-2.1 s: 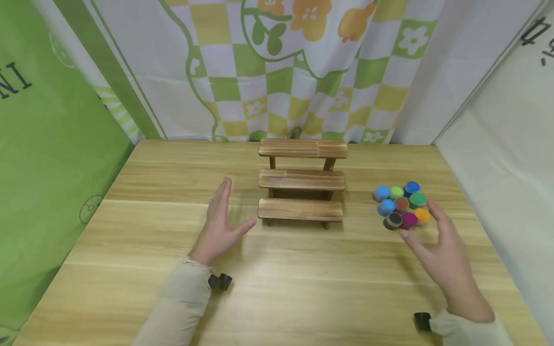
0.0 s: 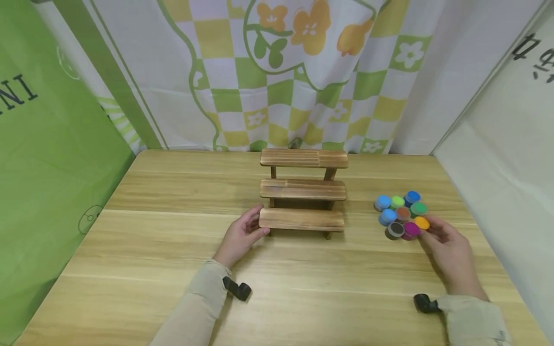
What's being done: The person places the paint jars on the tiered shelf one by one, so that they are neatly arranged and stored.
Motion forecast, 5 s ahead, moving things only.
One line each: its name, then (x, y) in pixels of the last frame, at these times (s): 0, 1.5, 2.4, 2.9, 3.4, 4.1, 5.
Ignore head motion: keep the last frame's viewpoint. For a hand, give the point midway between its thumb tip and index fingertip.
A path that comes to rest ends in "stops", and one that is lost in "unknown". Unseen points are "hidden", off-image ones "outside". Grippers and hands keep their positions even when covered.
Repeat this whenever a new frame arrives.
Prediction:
three-tier wooden shelf: (303, 190) (311, 198) stops
orange paint jar: (421, 225) (422, 225) (427, 223) (431, 219) (425, 215) (406, 212) (379, 206)
left hand: (270, 216) (278, 226) stops
right hand: (422, 222) (424, 222) (429, 220) (435, 217) (429, 214) (409, 212) (384, 206)

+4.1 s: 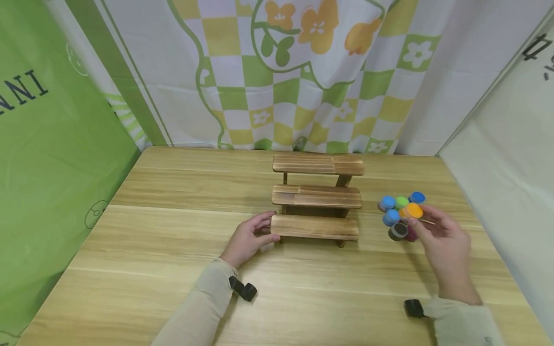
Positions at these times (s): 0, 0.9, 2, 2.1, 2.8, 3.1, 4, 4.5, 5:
orange paint jar: (412, 212) (385, 206) (363, 196) (361, 193) (347, 179) (342, 176) (323, 166) (308, 162) (297, 160)
right hand: (415, 213) (390, 207) (368, 196) (366, 193) (351, 179) (347, 177) (328, 165) (312, 162) (302, 160)

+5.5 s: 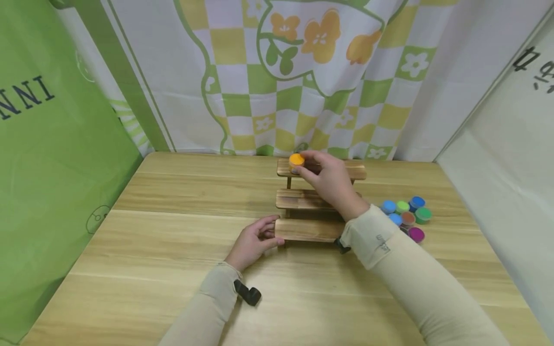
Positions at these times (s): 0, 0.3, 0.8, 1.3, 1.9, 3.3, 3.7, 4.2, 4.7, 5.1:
right hand: (301, 163) (301, 163) (309, 164) (323, 166) (340, 172) (391, 192) (407, 196) (413, 206) (419, 218) (420, 224)

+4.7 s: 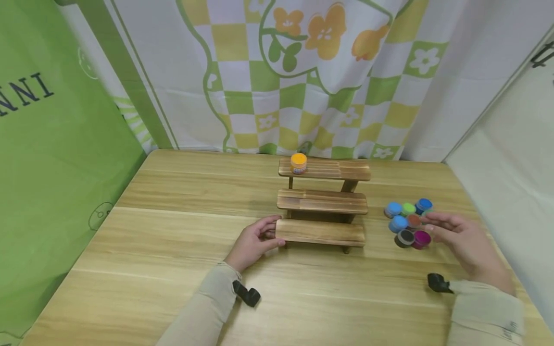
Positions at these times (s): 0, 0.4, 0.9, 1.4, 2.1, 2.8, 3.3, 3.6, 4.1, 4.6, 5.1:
magenta paint jar: (421, 239) (421, 239) (420, 239) (421, 241) (421, 241) (428, 233) (432, 223) (430, 217) (427, 206) (423, 202) (412, 197)
right hand: (426, 221) (427, 228) (423, 234) (423, 238) (422, 238) (432, 229) (432, 218) (431, 212) (429, 203) (423, 197) (413, 192)

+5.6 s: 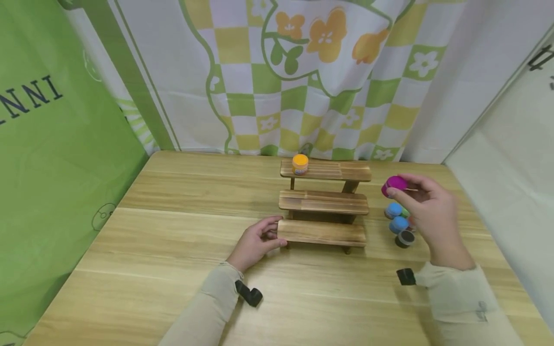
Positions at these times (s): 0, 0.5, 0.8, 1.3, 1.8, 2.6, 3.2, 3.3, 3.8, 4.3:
magenta paint jar: (394, 186) (375, 176) (363, 172) (347, 168) (338, 166) (332, 166) stops
right hand: (394, 183) (375, 173) (363, 170) (348, 165) (339, 164) (333, 164) (336, 166) (338, 166) (354, 169) (368, 177)

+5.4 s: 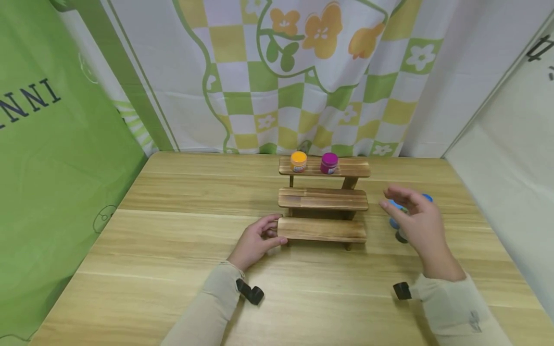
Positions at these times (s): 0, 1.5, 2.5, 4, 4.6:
black paint jar: (401, 236) (401, 236) (404, 233) (410, 230) (410, 224)
right hand: (386, 196) (409, 218) (407, 227) (412, 227) (411, 220)

